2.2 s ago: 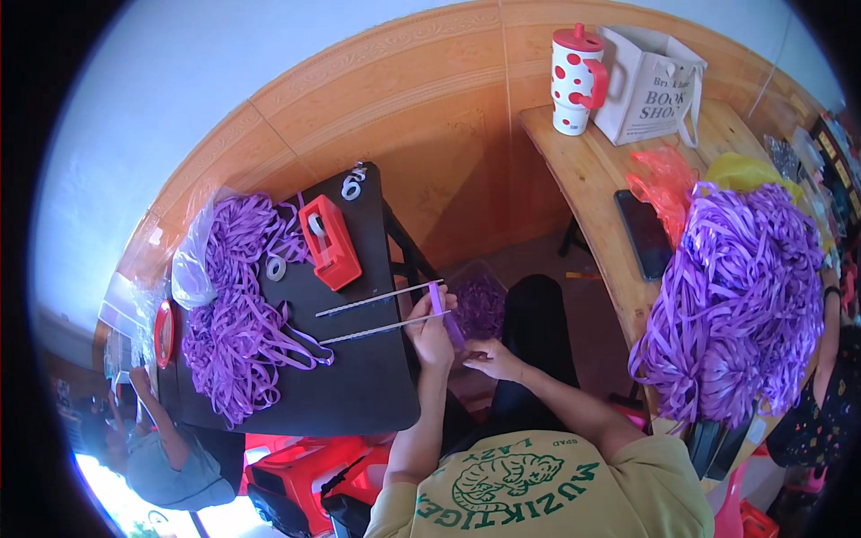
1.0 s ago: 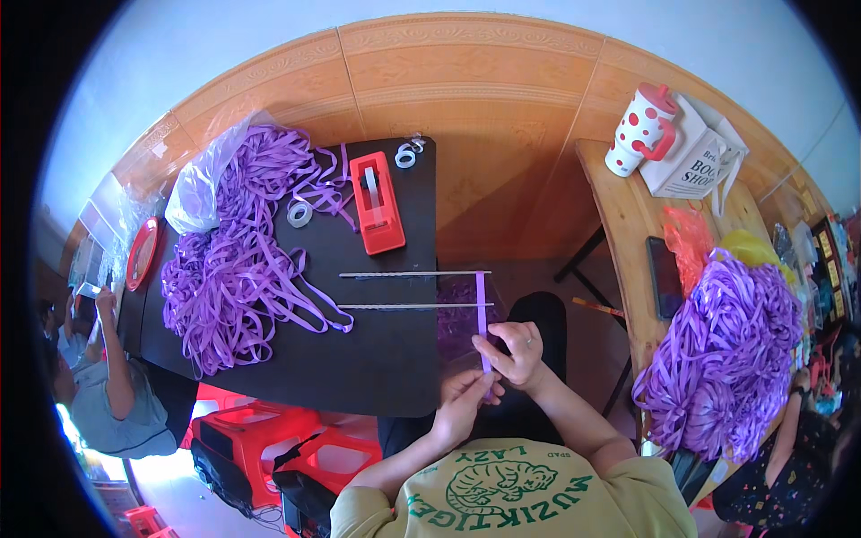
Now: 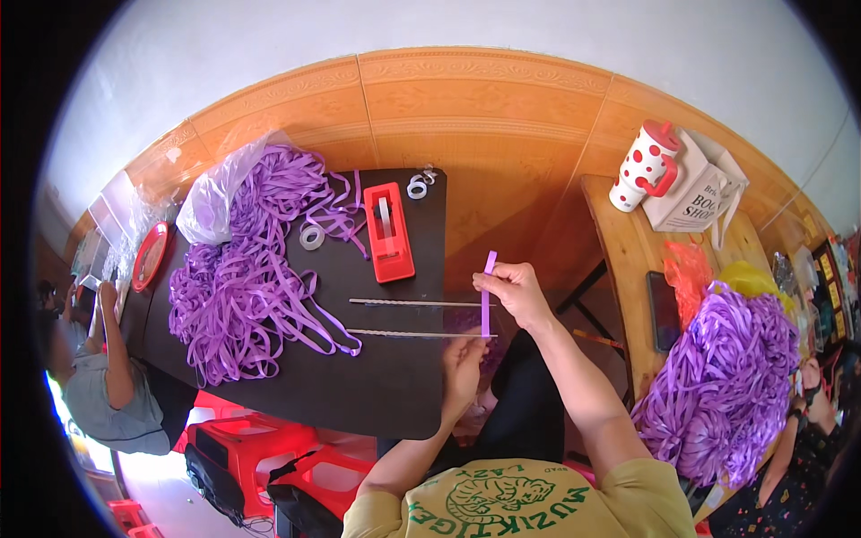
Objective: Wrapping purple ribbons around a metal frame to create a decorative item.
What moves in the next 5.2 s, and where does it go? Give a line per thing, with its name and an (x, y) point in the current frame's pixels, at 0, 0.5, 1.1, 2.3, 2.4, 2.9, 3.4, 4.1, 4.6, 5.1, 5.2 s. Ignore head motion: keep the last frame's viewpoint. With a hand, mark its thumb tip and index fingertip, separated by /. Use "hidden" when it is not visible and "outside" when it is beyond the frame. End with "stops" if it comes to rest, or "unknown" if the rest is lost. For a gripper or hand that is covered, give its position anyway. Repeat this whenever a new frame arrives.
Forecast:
purple ribbon: (486, 304) (483, 320) (477, 320) (483, 324) (483, 325) (484, 325) (487, 324) hidden hidden (485, 321) (484, 323)
left hand: (481, 341)/(484, 328) (476, 317)/(470, 297) (479, 329)/(487, 321) (462, 340)/(486, 334) (464, 339)/(488, 334) (459, 334)/(490, 334) (463, 327)/(497, 331) (473, 335)/(494, 324) (471, 332)/(497, 329) (459, 329)/(491, 329) (455, 329)/(487, 331)
right hand: (478, 279)/(479, 288) (477, 295)/(475, 303) (489, 348)/(486, 336) (482, 351)/(475, 358) (482, 352)/(475, 357) (513, 337)/(506, 339) (409, 242)/(410, 248) (395, 255)/(396, 260) (414, 264)/(420, 268) (493, 292)/(493, 296) (497, 308)/(498, 312)

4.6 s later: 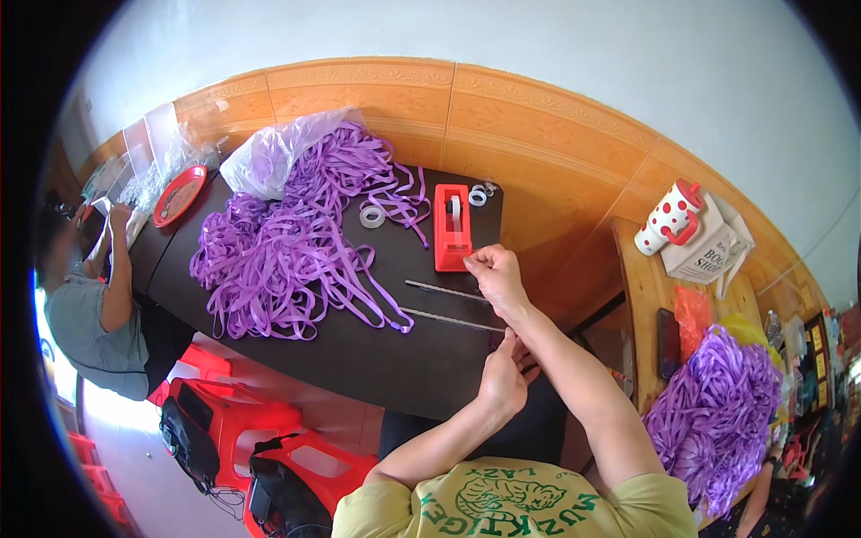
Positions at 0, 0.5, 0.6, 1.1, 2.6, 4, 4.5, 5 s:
left hand: (510, 330)/(532, 332) (501, 326)/(524, 332) (497, 325)/(521, 333) (503, 320)/(512, 338) (509, 319)/(510, 324) (515, 332)/(518, 335) (521, 333)/(523, 328) (524, 333)/(526, 336)
right hand: (466, 262)/(470, 267) (535, 298)/(534, 301) (535, 313)/(535, 317) (528, 321)/(525, 325) (535, 321)/(531, 323) (509, 319)/(503, 321) (538, 315)/(530, 315) (530, 307)/(519, 303)

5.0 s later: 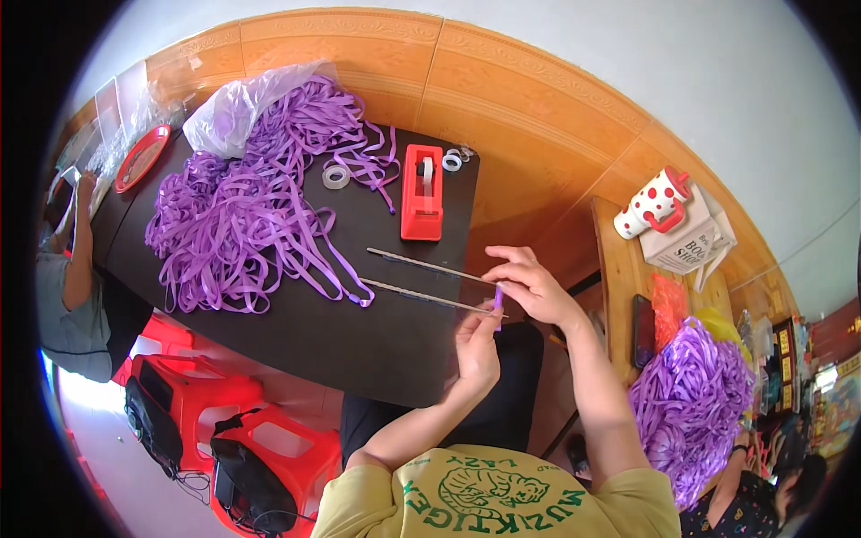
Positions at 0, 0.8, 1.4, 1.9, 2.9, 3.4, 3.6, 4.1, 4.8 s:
purple ribbon: (498, 304) (497, 312) (496, 313) (496, 304) (491, 310) (514, 310) (530, 301) hidden hidden
purple ribbon: (354, 285) (354, 285) (354, 285) (354, 285) (354, 285) (354, 285) (354, 285) (355, 281) (451, 307)
left hand: (496, 312)/(499, 316) (498, 313)/(498, 314) (493, 312)/(497, 314) (489, 312)/(492, 317) (498, 376)/(500, 369) (472, 415)/(475, 411) (451, 441)/(458, 436) (364, 318)/(363, 303) (507, 381)/(510, 362)
right hand: (505, 285)/(494, 280) (486, 301)/(481, 301) (491, 298)/(493, 298) (502, 305)/(504, 305) (503, 290)/(494, 287) (518, 297)/(519, 292) (527, 290)/(527, 290) (489, 309)/(489, 305) (533, 355)/(528, 339)

